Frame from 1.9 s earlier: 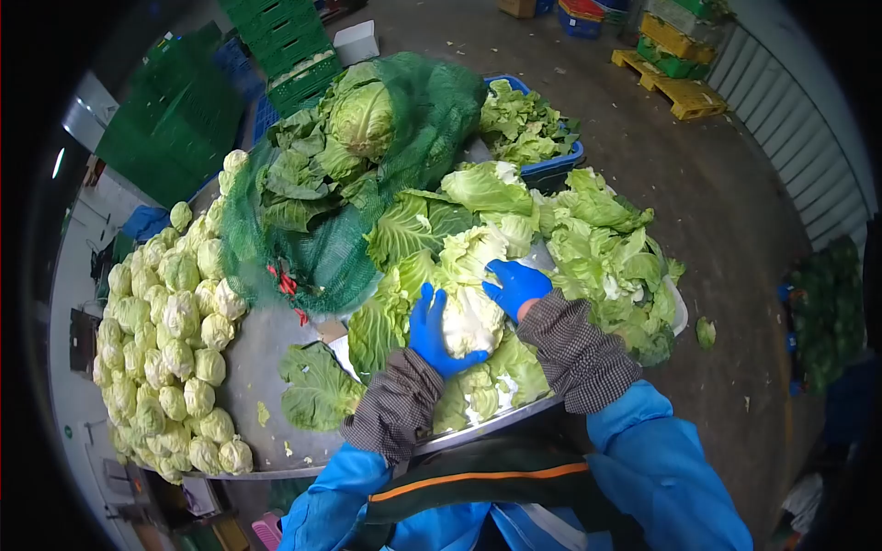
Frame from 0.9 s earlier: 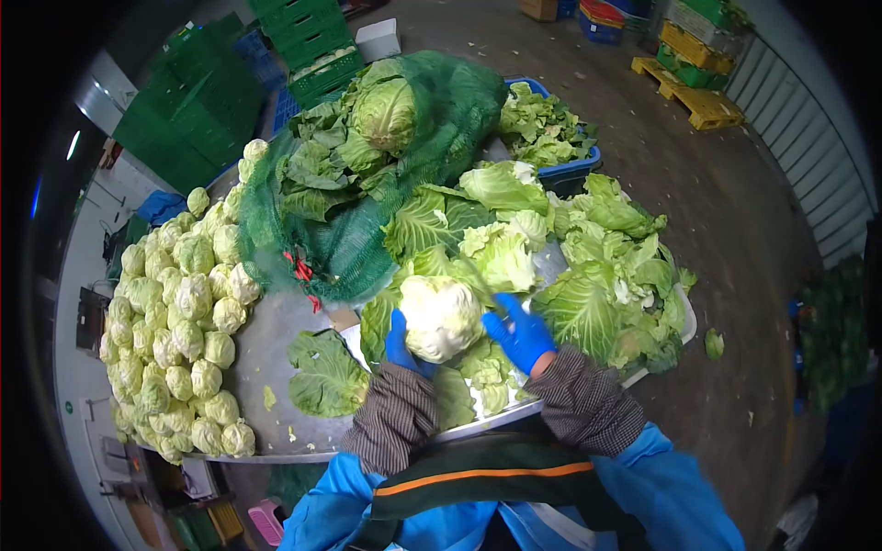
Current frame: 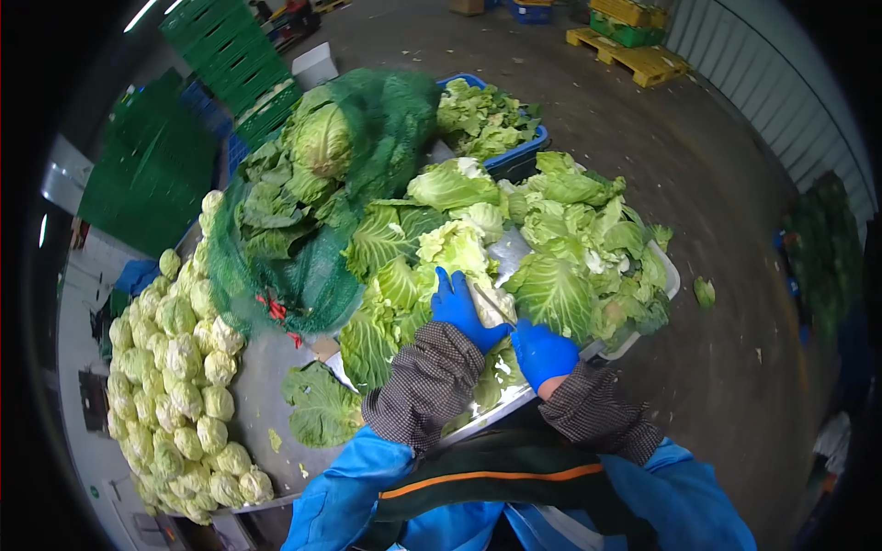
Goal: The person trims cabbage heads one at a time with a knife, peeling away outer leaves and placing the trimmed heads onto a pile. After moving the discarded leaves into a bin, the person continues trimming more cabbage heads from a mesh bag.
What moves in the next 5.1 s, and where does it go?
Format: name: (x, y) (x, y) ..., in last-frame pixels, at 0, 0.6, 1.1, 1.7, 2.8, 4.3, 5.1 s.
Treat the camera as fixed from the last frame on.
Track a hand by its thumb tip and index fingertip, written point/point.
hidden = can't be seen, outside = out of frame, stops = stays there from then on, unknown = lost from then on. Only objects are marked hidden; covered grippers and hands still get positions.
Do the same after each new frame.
pale cabbage head: (485, 309) (488, 314) (453, 325) (466, 313) (411, 328) (253, 373) (167, 364)
knife: (498, 307) (491, 290) (486, 275) (485, 283) hidden (334, 316) hidden
large dark green cabbage leaf: (321, 404) (321, 404) (321, 404) (321, 404) (321, 404) (321, 404) (344, 397)
left hand: (504, 330)/(454, 271) (505, 344)/(461, 280) (470, 352)/(423, 297) (478, 350)/(438, 289) (378, 312)/(403, 297) (234, 371)/(240, 349) (154, 361)/(170, 350)
right hand: (518, 336)/(526, 332) (503, 306)/(522, 290) (468, 309)/(496, 268) (476, 329)/(491, 280) (512, 317)/(528, 275) (330, 346)/(330, 320) (316, 448)/(314, 421)

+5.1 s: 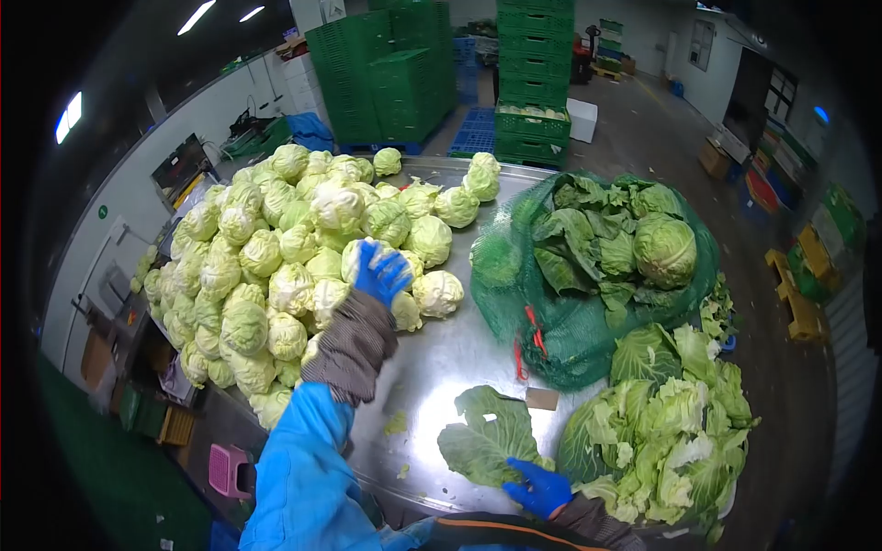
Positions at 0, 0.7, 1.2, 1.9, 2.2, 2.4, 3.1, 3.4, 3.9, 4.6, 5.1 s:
large green cabbage head: (666, 249) (666, 249) (666, 249) (666, 249) (666, 249) (666, 249) (666, 249) (666, 249) (665, 248) (657, 414) (640, 425)
knife: hidden hidden hidden hidden hidden hidden (737, 437) (732, 324) (689, 236) (683, 377) (676, 424)
heap of loose cabbage leaves: (648, 427) (664, 424) (740, 438) (718, 454) (706, 450) (714, 448) (724, 445) stops
large dark green cabbage leaf: (489, 435) (523, 395) hidden hidden hidden hidden hidden hidden hidden hidden hidden
left hand: (365, 248)/(380, 253) (623, 414)/(606, 377) (738, 427)/(741, 394) (690, 467)/(694, 447) (683, 459)/(686, 443) (691, 458)/(693, 443) (705, 420)/(699, 403) (655, 321)/(644, 326) (647, 229)/(637, 244) (640, 441)/(620, 458) (646, 437)/(625, 390)
right hand: (506, 489)/(513, 462) (562, 491)/(565, 480) (696, 466)/(703, 455) (702, 497)/(706, 494) (703, 479)/(705, 480) (707, 478)/(708, 479) (735, 454)/(732, 455) (733, 344)/(730, 336) (688, 244)/(689, 250) (689, 395)/(686, 374) (671, 451)/(672, 438)

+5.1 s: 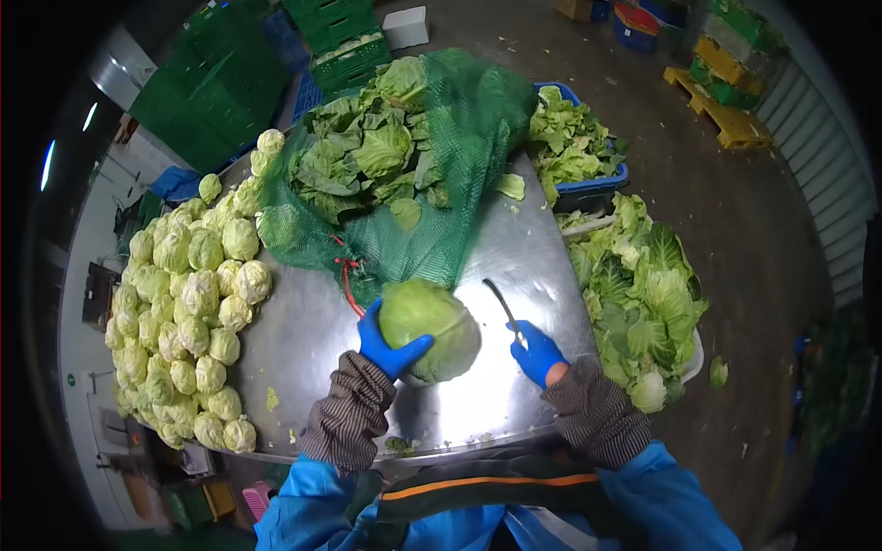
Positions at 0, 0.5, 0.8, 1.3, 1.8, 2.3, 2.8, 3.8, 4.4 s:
large green cabbage head: (429, 331) (418, 340) (420, 335) (430, 332) (415, 328) (407, 336) (400, 365) (470, 372) (458, 369)
knife: (504, 309) (452, 318) (458, 318) (469, 312) (448, 303) (445, 315) (497, 302) (465, 313) (493, 327)
cabbage stem-end slice: hidden hidden hidden hidden hidden hidden (494, 274) (554, 268) (554, 268)
left hand: (429, 347)/(387, 301) (414, 356)/(373, 312) (420, 348)/(373, 303) (423, 334)/(389, 291) (407, 312)/(387, 278) (384, 345)/(362, 297) (377, 375)/(369, 336) (458, 375)/(448, 321) (448, 399)/(396, 336)
right hand: (509, 345)/(510, 326) (476, 343)/(479, 332) (477, 333)/(482, 334) (475, 327)/(484, 329) (455, 340)/(461, 331) (456, 342)/(458, 326) (500, 340)/(508, 321) (493, 342)/(496, 321) (496, 358)/(511, 334)

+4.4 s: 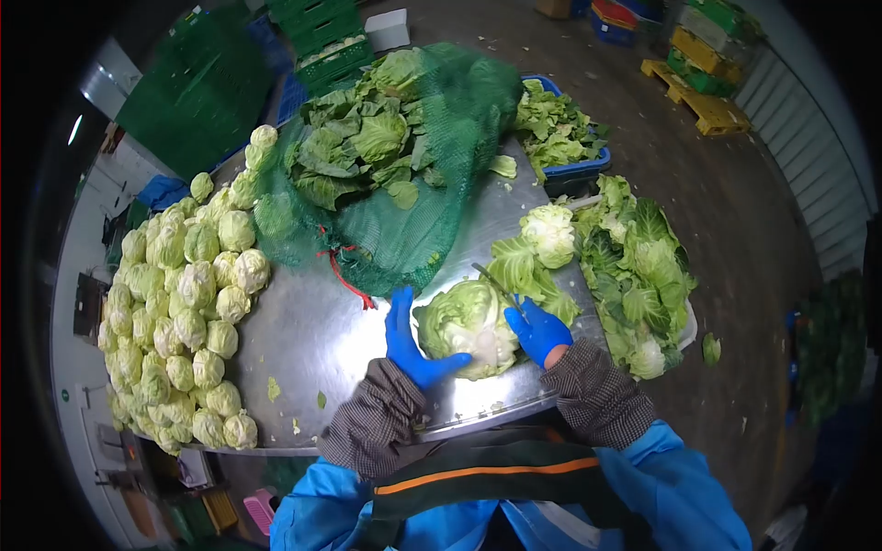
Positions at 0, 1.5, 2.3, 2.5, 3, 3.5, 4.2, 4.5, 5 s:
large green cabbage head: (469, 329) (452, 322) (473, 336) (495, 352) (524, 336) (533, 338) (503, 357) (489, 329) (529, 315)
knife: (499, 287) (551, 282) (569, 293) (575, 296) (591, 306) (598, 286) (562, 244) (520, 289) (542, 321)
light green cabbage leaves: (531, 280) (517, 279) (536, 277) (536, 277) (536, 277) (536, 277) (536, 283) (557, 256) (557, 256)
left hand: (462, 357)/(408, 296) (441, 314)/(412, 291) (462, 334)/(428, 314) (481, 374)/(446, 319) (527, 340)/(494, 291) (530, 348)/(501, 294) (496, 380)/(497, 313) (478, 330)/(450, 303) (538, 343)/(500, 263)
right hand: (505, 315)/(516, 295) (536, 303)/(546, 296) (553, 330)/(577, 312) (519, 356)/(546, 324) (587, 337)/(592, 325) (567, 332)/(594, 306) (561, 273)/(569, 258) (532, 322)/(546, 296) (564, 349)/(569, 347)

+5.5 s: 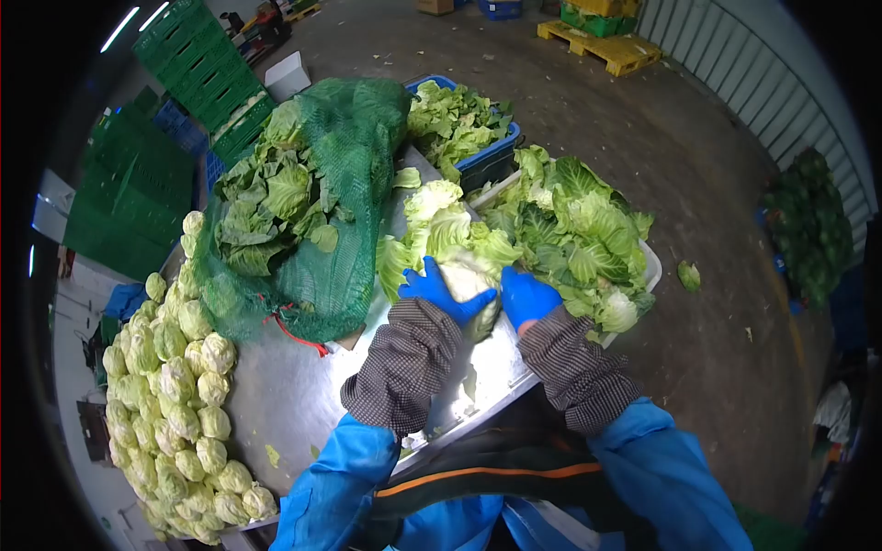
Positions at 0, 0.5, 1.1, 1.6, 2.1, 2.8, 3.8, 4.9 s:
large green cabbage head: (466, 293) (461, 303) (455, 347) (433, 330) (452, 313) (459, 292) (438, 326) (471, 288)
knife: (478, 271) (459, 260) (492, 248) (476, 260) (459, 274) (478, 266) hidden (499, 292)
light green cabbage leaves: (444, 245) (444, 245) (448, 268) (465, 266) (444, 246) stops
left hand: (491, 303)/(424, 261) (485, 327)/(430, 271) (463, 378)/(414, 333) (394, 333)/(412, 335) (468, 344)/(416, 276) (477, 302)/(412, 251) (431, 327)/(381, 294) (490, 316)/(435, 251)
right hand: (514, 287)/(515, 282) (482, 285)/(490, 255) (500, 278)/(509, 257) (521, 257)/(542, 229) (467, 304)/(478, 279) (500, 287)/(502, 280) (462, 332)/(486, 280) (523, 311)/(524, 307)

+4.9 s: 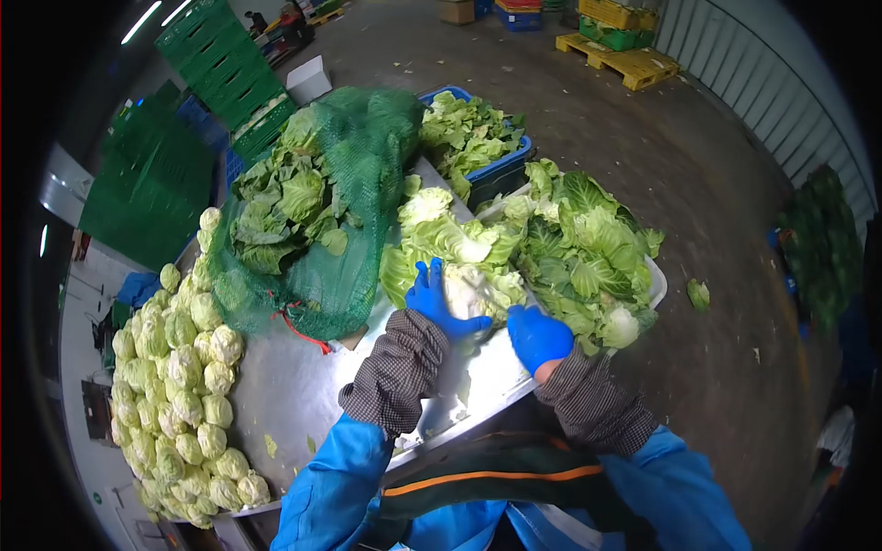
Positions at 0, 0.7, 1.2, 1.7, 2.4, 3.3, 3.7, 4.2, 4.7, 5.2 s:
large green cabbage head: (466, 296) (466, 289) (431, 323) (436, 324) (434, 341) (404, 356) (409, 360) (415, 336) (412, 331) (410, 344)
knife: (493, 302) (488, 263) hidden hidden hidden (462, 277) (423, 323) (432, 321) (423, 310) (408, 310)
left hand: (483, 324)/(434, 259) (481, 318)/(431, 259) (438, 344)/(400, 299) (449, 348)/(408, 292) (445, 374)/(405, 317) (371, 338)/(377, 333) (399, 361)/(351, 333) (439, 352)/(380, 313) (435, 340)/(387, 311) (423, 372)/(379, 322)
right hand: (515, 321)/(518, 317) (506, 289)/(516, 277) (493, 300)/(504, 276) (452, 301)/(460, 263) (434, 301)/(437, 275) (474, 293)/(485, 281) (437, 341)/(442, 324) (458, 348)/(458, 331) (448, 327)/(450, 321) (420, 326)/(428, 304)

